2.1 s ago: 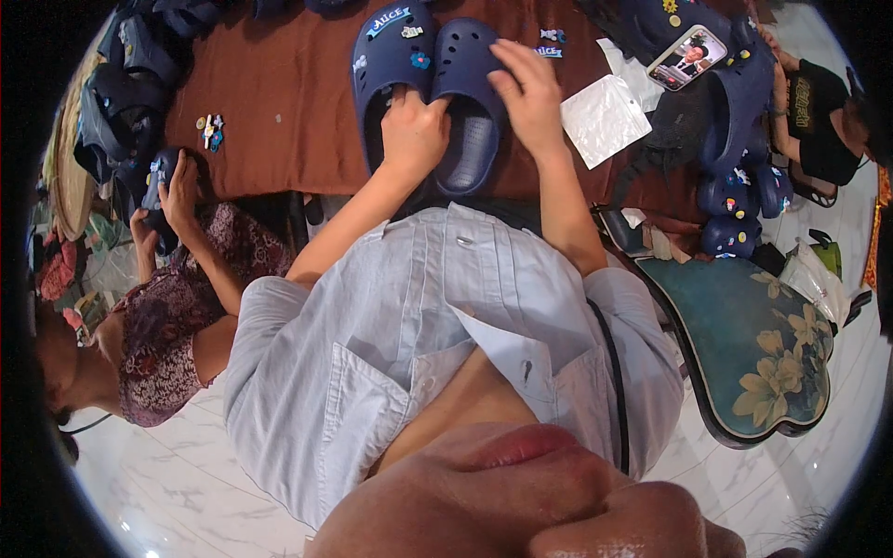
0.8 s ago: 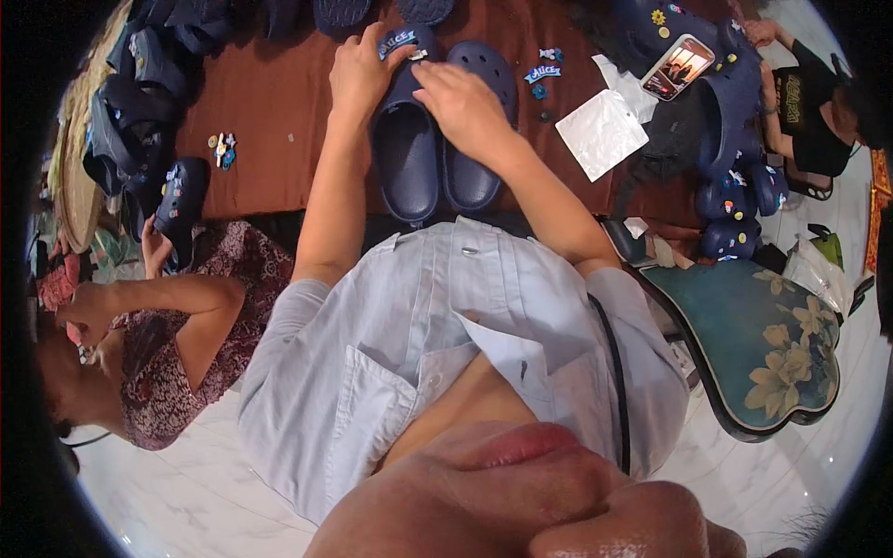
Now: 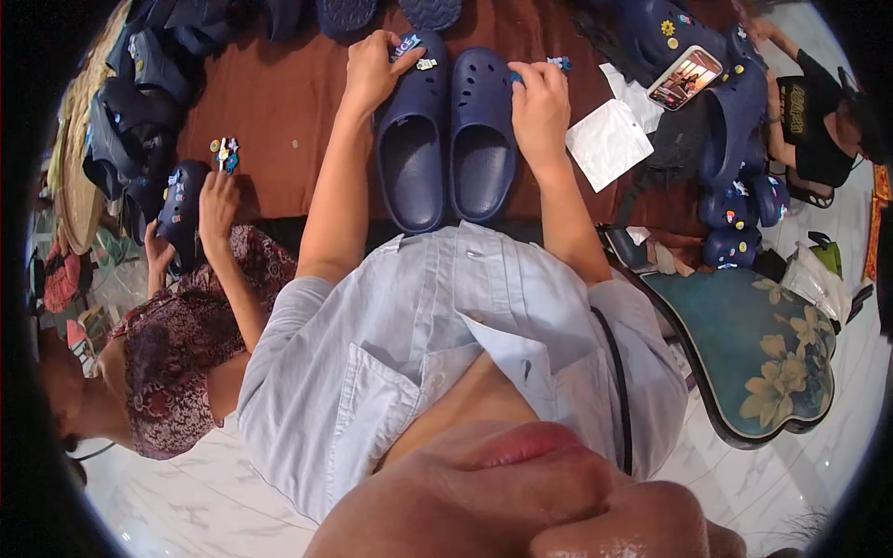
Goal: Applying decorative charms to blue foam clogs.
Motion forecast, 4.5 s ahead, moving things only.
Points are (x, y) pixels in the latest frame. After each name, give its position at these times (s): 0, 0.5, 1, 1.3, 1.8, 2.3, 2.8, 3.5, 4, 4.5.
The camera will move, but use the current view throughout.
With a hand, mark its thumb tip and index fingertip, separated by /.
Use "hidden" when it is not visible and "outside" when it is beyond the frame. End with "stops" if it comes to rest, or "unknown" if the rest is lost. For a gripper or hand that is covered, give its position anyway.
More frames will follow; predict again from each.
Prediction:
blue Alice banner charm: (407, 46) (412, 40) (407, 36) (408, 37) (404, 44) (472, 33) (537, 64) stops
small white cartoon charm: (427, 63) hidden hidden hidden (423, 61) (536, 63) hidden hidden hidden hidden
left hand: (419, 48)/(394, 45) (419, 43)/(398, 43) (414, 40)/(402, 33) (411, 40)/(397, 36) (414, 47)/(402, 38) (478, 38)/(476, 21) (426, 63)/(418, 33) (390, 86)/(364, 98) (381, 97)/(369, 99) (347, 89)/(348, 89)
right hand: (517, 86)/(512, 69) (432, 95)/(425, 75) (432, 78)/(426, 63) (429, 71)/(421, 60) (426, 65)/(428, 60) (536, 62)/(541, 59) (540, 75)/(545, 64) (421, 147)/(425, 99) (422, 141)/(423, 100) (422, 139)/(426, 100)

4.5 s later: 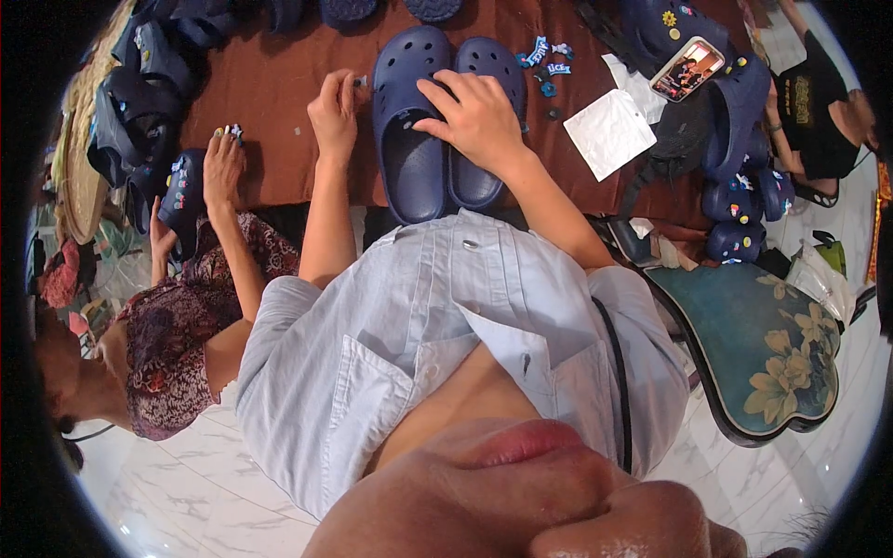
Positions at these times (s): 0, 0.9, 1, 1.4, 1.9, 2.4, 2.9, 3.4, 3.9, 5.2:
blue Alice banner charm: (536, 53) (536, 53) (536, 53) (536, 53) (541, 38) (546, 26) (530, 38) (495, 46) (492, 47) (493, 55)
small lavender and blue charm: (359, 81) hidden hidden hidden hidden (535, 45) stops
left hand: (350, 77)/(351, 77) (505, 19)/(509, 8) (481, 62)/(488, 50) unknown
right hand: (422, 124)/(427, 86) (569, 118)/(572, 107) (575, 117)/(580, 106) (566, 56)/(567, 44) (530, 34)/(533, 23) (547, 33)/(548, 25) (532, 36)/(534, 33) (500, 41)/(502, 40) (502, 49)/(512, 53) (505, 75)/(505, 57)

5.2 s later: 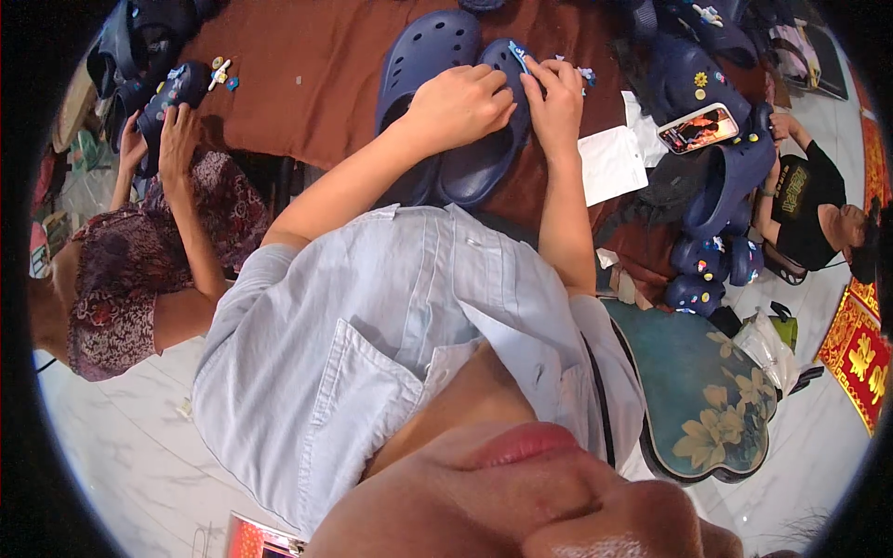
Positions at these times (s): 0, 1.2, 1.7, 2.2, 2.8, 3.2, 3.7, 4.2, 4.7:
blue Alice banner charm: hidden hidden hidden hidden hidden hidden (573, 86) (587, 70) (430, 14)
left hand: (504, 111)/(504, 98) (513, 118)/(503, 108) (509, 115)/(506, 99) (505, 110)/(506, 95) (510, 110)/(507, 97) (505, 108)/(504, 95) (508, 102)/(507, 91) (513, 89)/(534, 71) (424, 29)/(419, 18)
right hand: (522, 79)/(528, 62) (527, 86)/(529, 80) (520, 64)/(535, 62) (512, 61)/(524, 41) (515, 54)/(520, 46) (520, 55)/(532, 42) (583, 88)/(588, 79) (591, 84)/(599, 82) (483, 78)/(498, 61)

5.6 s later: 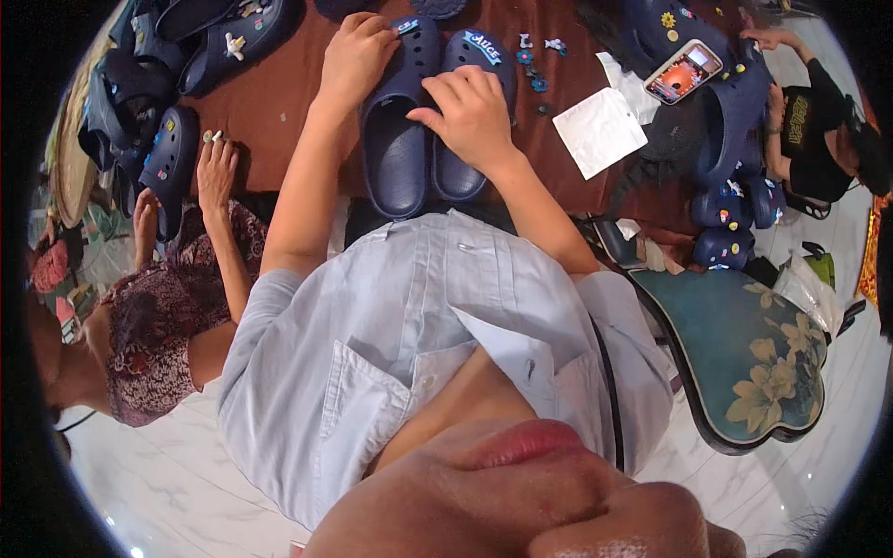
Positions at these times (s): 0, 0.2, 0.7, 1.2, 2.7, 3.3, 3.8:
small lavender and blue charm: (555, 45) (555, 45) (555, 45) (556, 45) (503, 85) stops
left hand: (398, 42)/(393, 31) (398, 49)/(396, 32) (389, 56)/(384, 35) (363, 81)/(363, 71) (455, 110)/(453, 85) stops
right hand: (411, 118)/(428, 85) (408, 123)/(427, 86) (528, 73)/(531, 66) (556, 46)/(562, 33) (515, 106)/(512, 78) (579, 100)/(577, 86) (554, 38)/(561, 31)

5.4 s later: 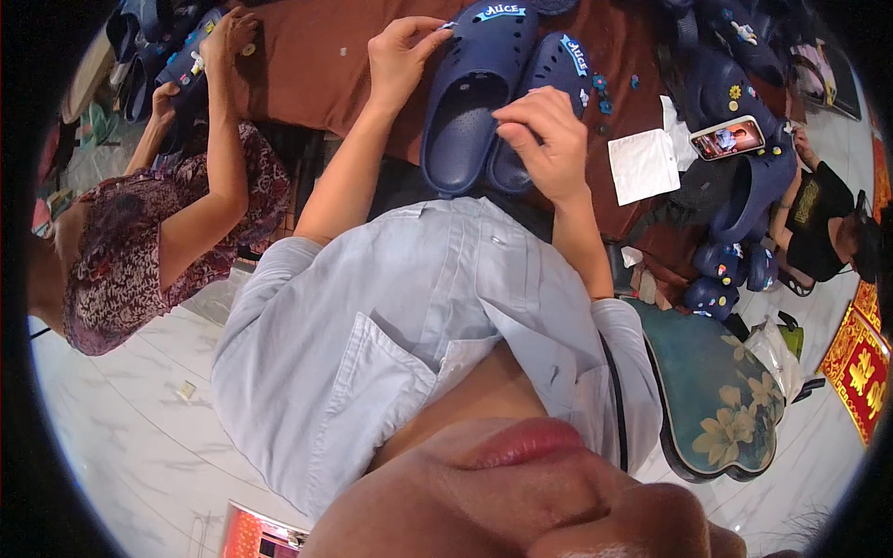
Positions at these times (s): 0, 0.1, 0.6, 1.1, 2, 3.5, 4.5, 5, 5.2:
left hand: (448, 32)/(443, 23) (454, 40)/(450, 28) (436, 50)/(457, 37) (411, 51)/(446, 33) (494, 67)/(527, 64) (553, 240)/(574, 217) (524, 100)/(529, 86) stops
right hand: (493, 132)/(503, 120) (481, 138)/(494, 127) (475, 141)/(480, 134) (543, 206)/(515, 183) (720, 361)/(609, 364) (602, 88)/(616, 83) (555, 65)/(560, 56) (571, 70)/(558, 58) (570, 68)/(557, 64)

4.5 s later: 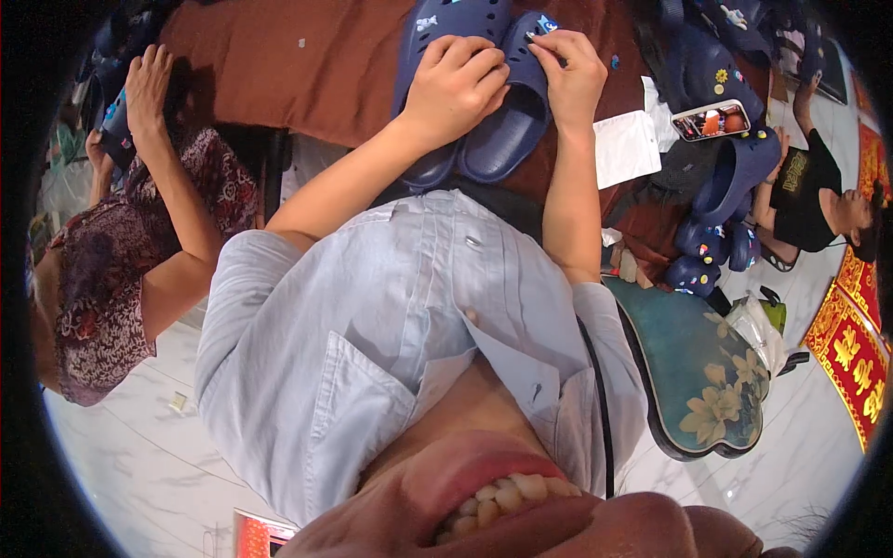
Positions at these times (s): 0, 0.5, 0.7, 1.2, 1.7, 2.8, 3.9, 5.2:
small round charm: hidden hidden hidden hidden hidden (579, 104) (550, 91) (549, 93)
left hand: (501, 86)/(506, 71) (502, 82)/(507, 66) (500, 85)/(505, 70) (499, 79)/(504, 65) (617, 119)/(606, 103) (466, 108)/(499, 77) (484, 90)/(513, 53) (485, 87)/(499, 55)
right hand: (533, 47)/(540, 38) (550, 51)/(537, 39) (550, 49)/(536, 45) (539, 49)/(527, 39) (577, 84)/(574, 71) (576, 109)/(589, 98) (548, 114)/(550, 101) (554, 114)/(565, 108)

